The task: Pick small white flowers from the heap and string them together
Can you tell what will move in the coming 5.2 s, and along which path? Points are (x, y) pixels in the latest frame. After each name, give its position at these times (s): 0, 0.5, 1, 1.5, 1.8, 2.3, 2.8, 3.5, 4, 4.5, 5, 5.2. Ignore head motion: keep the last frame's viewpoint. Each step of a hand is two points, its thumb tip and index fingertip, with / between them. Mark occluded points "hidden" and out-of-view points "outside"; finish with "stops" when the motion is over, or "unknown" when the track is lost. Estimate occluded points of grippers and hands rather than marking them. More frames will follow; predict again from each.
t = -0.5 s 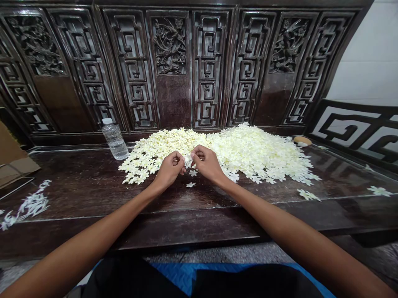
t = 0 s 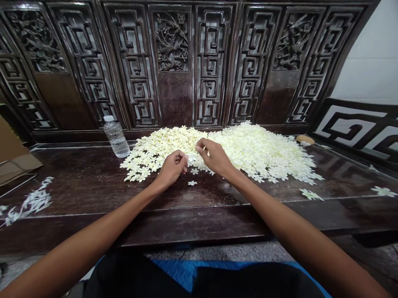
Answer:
right hand: (195, 147)/(198, 151) (188, 151)/(192, 158) (185, 153)/(189, 160) (184, 153)/(189, 161) (193, 149)/(194, 157) (189, 155)/(191, 157) (198, 148)/(200, 153) (187, 152)/(194, 161) (187, 152)/(193, 161) (185, 154)/(191, 162) (184, 155)/(188, 159) (185, 155)/(187, 157)

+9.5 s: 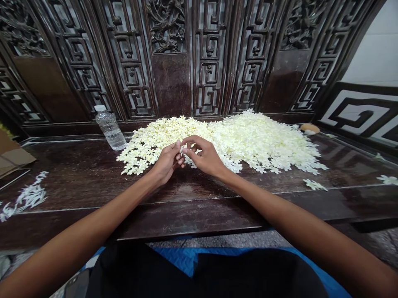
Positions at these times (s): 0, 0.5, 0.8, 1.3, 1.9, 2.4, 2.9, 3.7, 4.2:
left hand: (184, 139)/(182, 150) (183, 140)/(179, 150) (186, 141)/(181, 153) (171, 148)/(167, 150) (175, 165)/(170, 164) (189, 149)/(180, 154) (159, 178)/(152, 173) (182, 151)/(176, 155) (179, 152)/(172, 158)
right hand: (181, 148)/(181, 147) (187, 142)/(190, 145) (182, 151)/(187, 151) (215, 123)/(218, 117) (202, 141)/(197, 137) (181, 153)/(191, 161) (182, 149)/(186, 158) (183, 155)/(187, 161) (187, 155)/(189, 163)

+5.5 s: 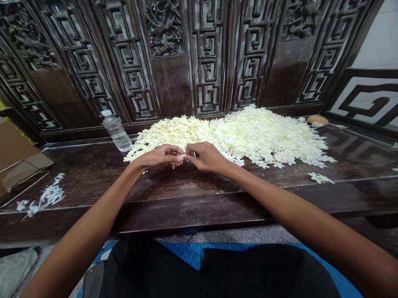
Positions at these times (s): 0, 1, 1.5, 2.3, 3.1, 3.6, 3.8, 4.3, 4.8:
small white flower: (183, 156) (185, 153) (184, 151) (184, 155) (185, 158) (186, 150) (184, 148) (188, 148) (188, 149)
left hand: (185, 160)/(185, 160) (186, 151)/(187, 161) (184, 146)/(185, 155) (187, 156)/(185, 160) (187, 164)/(187, 162) (189, 152)/(191, 155) (187, 146)/(190, 146) (186, 146)/(189, 150) (192, 150)/(190, 156)
right hand: (187, 158)/(189, 158) (187, 155)/(192, 156) (187, 150)/(189, 154) (189, 156)/(190, 157) (188, 157)/(189, 159) (191, 151)/(185, 149) (188, 158)/(179, 145) (188, 153)/(181, 146) (191, 152)/(186, 148)

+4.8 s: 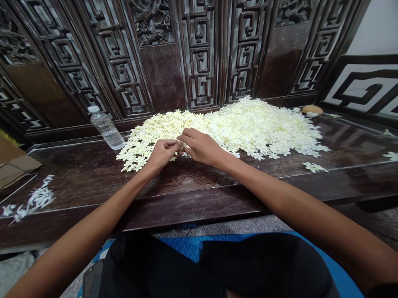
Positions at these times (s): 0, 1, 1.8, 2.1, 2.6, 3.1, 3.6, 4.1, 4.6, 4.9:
left hand: (186, 144)/(184, 151) (188, 149)/(187, 153) (182, 138)/(190, 143) (181, 140)/(186, 144) (180, 147)/(183, 149) (183, 145)/(184, 145) (180, 140)/(180, 145) (182, 139)/(184, 144) (178, 135)/(177, 134) (182, 139)/(178, 139)
right hand: (186, 147)/(180, 143) (188, 148)/(186, 150) (195, 140)/(192, 144) (189, 140)/(186, 145) (188, 143)/(184, 149) (183, 147)/(173, 143) (184, 144)/(177, 139) (179, 145)/(175, 135) (181, 135)/(174, 135) (177, 137)/(181, 137)

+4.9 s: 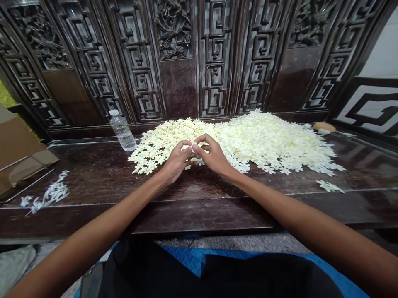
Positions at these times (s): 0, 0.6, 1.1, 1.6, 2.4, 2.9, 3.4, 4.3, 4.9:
left hand: (197, 147)/(191, 146) (199, 148)/(200, 147) (201, 151)/(200, 152) (201, 149)/(201, 152) (194, 144)/(193, 147) (196, 144)/(195, 149) (196, 145)/(195, 148) (196, 149)/(196, 153) (194, 150)/(194, 149)
right hand: (192, 145)/(195, 145) (197, 140)/(203, 151) (196, 144)/(203, 154) (196, 143)/(205, 155) (194, 146)/(193, 139) (193, 151)/(189, 140) (195, 151)/(190, 138) (196, 153)/(182, 139) (194, 150)/(183, 139)

